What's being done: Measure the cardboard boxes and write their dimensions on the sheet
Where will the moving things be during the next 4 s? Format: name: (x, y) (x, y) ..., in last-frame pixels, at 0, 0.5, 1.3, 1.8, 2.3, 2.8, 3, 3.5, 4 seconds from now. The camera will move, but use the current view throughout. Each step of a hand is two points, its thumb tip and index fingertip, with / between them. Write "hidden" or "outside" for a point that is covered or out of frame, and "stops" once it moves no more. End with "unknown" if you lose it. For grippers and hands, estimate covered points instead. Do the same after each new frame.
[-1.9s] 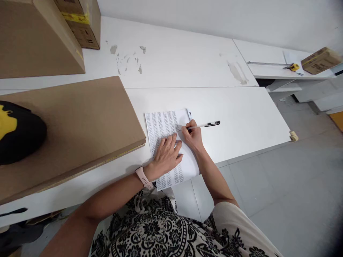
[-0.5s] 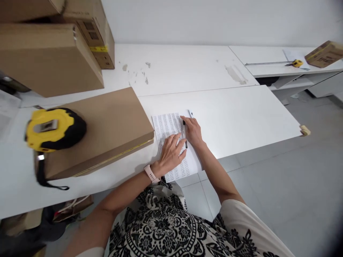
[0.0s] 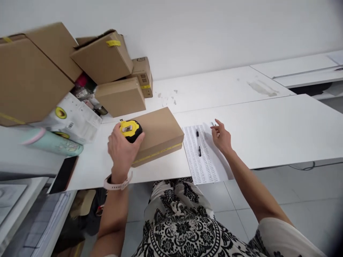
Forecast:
yellow and black tape measure: (130, 131) (148, 150) (99, 144) (99, 148) (94, 151) (93, 152) (93, 151) (101, 178) (156, 186)
left hand: (143, 133)/(121, 122) (135, 156)/(141, 132) (86, 138)/(95, 137) (88, 142)/(94, 141) (78, 145)/(88, 146) (76, 145)/(88, 146) (76, 145)/(85, 148) (76, 188)/(101, 162) (136, 215)/(149, 175)
right hand: (212, 130)/(214, 119) (178, 131)/(168, 134) (172, 117)/(174, 119) (166, 116)/(168, 116) (161, 119)/(159, 117) (160, 119)/(160, 117) (161, 120)/(160, 117) (164, 114)/(168, 115) (145, 97)/(145, 107)

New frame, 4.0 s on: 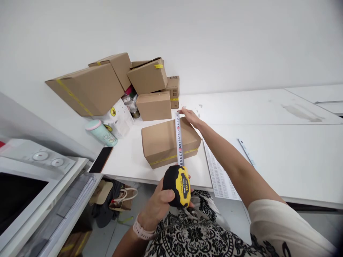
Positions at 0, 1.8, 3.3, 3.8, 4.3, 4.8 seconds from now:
yellow and black tape measure: (177, 186) hidden (175, 186) (181, 196) (181, 197) (179, 204)
right hand: (180, 106)/(177, 114) (208, 121)/(203, 118) (184, 114)/(179, 115) (179, 119)/(179, 121) (179, 120)/(179, 121) (188, 111)/(186, 112)

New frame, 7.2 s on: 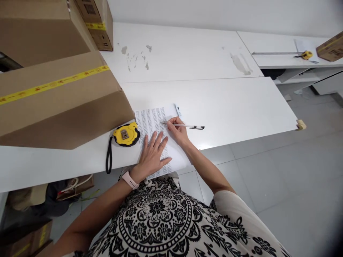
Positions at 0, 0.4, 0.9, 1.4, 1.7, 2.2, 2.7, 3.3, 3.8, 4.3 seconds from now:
black and white pen: (185, 126) (171, 126) (173, 123) (171, 124) (171, 124) (170, 124) (170, 124) stops
left hand: (171, 156)/(167, 137) (160, 157)/(155, 139) (164, 154)/(159, 136) stops
right hand: (168, 121)/(169, 124) (152, 123)/(156, 124) (156, 123)/(161, 127) (156, 125)/(160, 128) (155, 126)/(160, 128) (154, 126)/(159, 129) (156, 126)/(160, 129) stops

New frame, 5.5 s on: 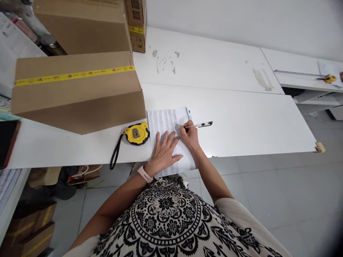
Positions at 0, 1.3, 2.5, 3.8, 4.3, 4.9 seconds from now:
yellow and black tape measure: (137, 133) (137, 133) (140, 134) (201, 133) (141, 144) (205, 152)
cardboard box with yellow tape: (79, 91) (79, 91) (79, 91) (84, 92) (87, 95) (170, 112)
black and white pen: (197, 126) (197, 125) (232, 138) stops
left hand: (182, 155)/(179, 138) (182, 155)/(178, 138) (149, 141)/(133, 125) (33, 85)/(18, 80) (31, 93)/(34, 88) (125, 124)/(118, 109)
right hand: (181, 127)/(184, 129) (182, 126)/(185, 129) (165, 129)/(162, 123) (206, 126)/(201, 127) (137, 140)/(142, 110) (209, 145)/(196, 124)

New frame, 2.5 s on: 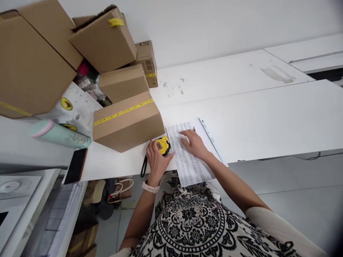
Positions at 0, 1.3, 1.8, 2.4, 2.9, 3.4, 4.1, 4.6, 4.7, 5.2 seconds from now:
yellow and black tape measure: (162, 146) (217, 137) (164, 153) (220, 152) (218, 152) (197, 169) (153, 164) (150, 159) (149, 154) (171, 151)
cardboard box with yellow tape: (129, 121) (125, 121) (128, 123) (181, 122) (185, 123) (186, 123) (186, 123) (190, 136) (187, 135) (190, 136)
left hand: (171, 151)/(157, 139) (102, 123)/(94, 122) (101, 127)/(101, 125) (152, 136)/(147, 127) (160, 138)/(149, 127) (213, 187)/(200, 159) (147, 178)/(149, 155) (135, 155)/(147, 148) (138, 151)/(149, 145) (160, 151)/(166, 139)
right hand: (183, 138)/(179, 134) (220, 130)/(216, 132) (161, 148)/(162, 126) (221, 143)/(208, 129) (220, 145)/(213, 125) (212, 153)/(201, 146) (220, 140)/(223, 126) (227, 123)/(226, 113) (222, 122)/(221, 115) (203, 152)/(202, 158)

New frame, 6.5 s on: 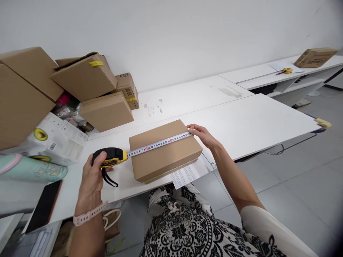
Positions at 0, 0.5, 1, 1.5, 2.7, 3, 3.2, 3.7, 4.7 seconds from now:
yellow and black tape measure: (110, 157) (107, 162) (107, 164) (100, 171) (208, 221) (212, 221) (213, 220) (207, 208) (153, 209)
left hand: (107, 153)/(104, 154) (106, 158)/(103, 160) (103, 158)/(105, 160) (95, 170)/(96, 168) (214, 235)/(203, 199) (219, 236)/(206, 200) (222, 233)/(207, 202) (212, 216)/(198, 175) (139, 211)/(156, 182)
right hand: (189, 130)/(191, 133) (186, 130)/(181, 130) (186, 131)/(182, 131) (199, 117)/(197, 121) (160, 126)/(164, 128) (159, 126)/(165, 128) (159, 126)/(165, 128) (159, 126)/(164, 128) (188, 112)/(188, 114)

